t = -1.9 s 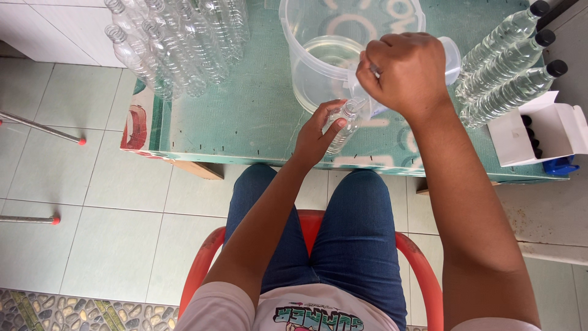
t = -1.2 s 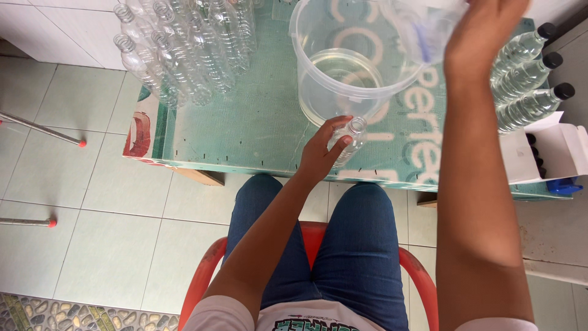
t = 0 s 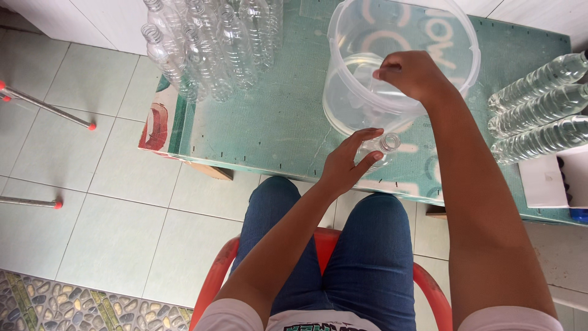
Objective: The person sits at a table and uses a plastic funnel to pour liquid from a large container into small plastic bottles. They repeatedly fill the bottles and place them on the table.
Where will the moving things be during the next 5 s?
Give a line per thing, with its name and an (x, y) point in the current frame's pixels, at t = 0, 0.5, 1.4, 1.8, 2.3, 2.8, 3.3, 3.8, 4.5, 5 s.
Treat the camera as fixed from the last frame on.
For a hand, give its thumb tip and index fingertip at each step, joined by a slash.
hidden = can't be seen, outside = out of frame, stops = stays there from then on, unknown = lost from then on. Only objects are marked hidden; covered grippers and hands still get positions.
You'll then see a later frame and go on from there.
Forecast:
clear plastic measuring jug: (382, 85) (392, 81) (507, 57) (487, 113) (439, 126) stops
right hand: (374, 73)/(382, 79) (386, 49)/(390, 58) outside/(573, 52) (548, 96)/(546, 116) (477, 93)/(481, 125) (472, 90)/(479, 122) (472, 89)/(479, 119) (468, 87)/(478, 118) (457, 85)/(467, 112) (454, 86)/(466, 112)

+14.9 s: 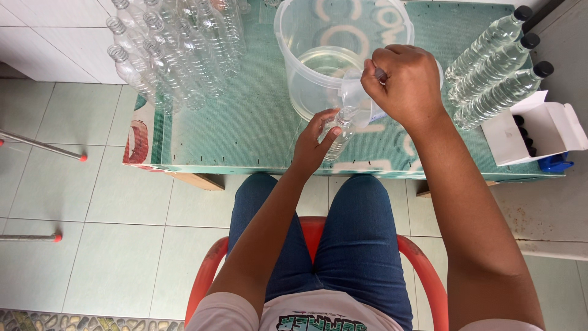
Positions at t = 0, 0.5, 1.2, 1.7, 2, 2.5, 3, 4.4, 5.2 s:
clear plastic measuring jug: (384, 92) (383, 92) (377, 88) (378, 83) (378, 86) (378, 84) (379, 84) (377, 86) (348, 32)
right hand: (372, 64)/(386, 81) (370, 64)/(382, 81) (356, 62)/(368, 77) (348, 62)/(362, 78) (351, 61)/(364, 77) (351, 62)/(364, 77) (350, 62)/(364, 78) (368, 45)/(381, 64) (371, 6)/(369, 20)

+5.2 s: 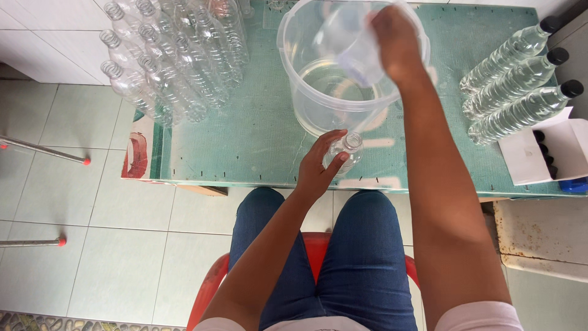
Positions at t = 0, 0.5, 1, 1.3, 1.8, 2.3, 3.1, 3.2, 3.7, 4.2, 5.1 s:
clear plastic measuring jug: (356, 46) (348, 94) (349, 94) (335, 48) (373, 28) (445, 50) (394, 122) (392, 121) (386, 116) stops
right hand: (382, 18)/(380, 33) (352, 105)/(357, 98) (333, 93)/(342, 91) (338, 59)/(350, 59) (392, 17)/(395, 24) (510, 11)/(504, 26) (430, 84)/(435, 115) (425, 85)/(433, 114) (412, 81)/(430, 106) (402, 81)/(423, 103) (400, 77)/(423, 98)

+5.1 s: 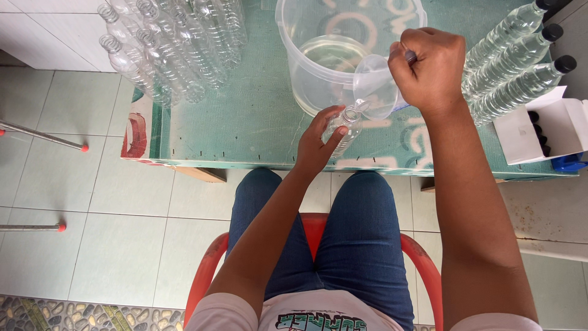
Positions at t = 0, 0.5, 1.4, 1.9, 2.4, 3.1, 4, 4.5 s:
right hand: (397, 47)/(419, 67) (396, 48)/(416, 67) (391, 51)/(408, 69) (391, 51)/(408, 69) (391, 52)/(408, 68) stops

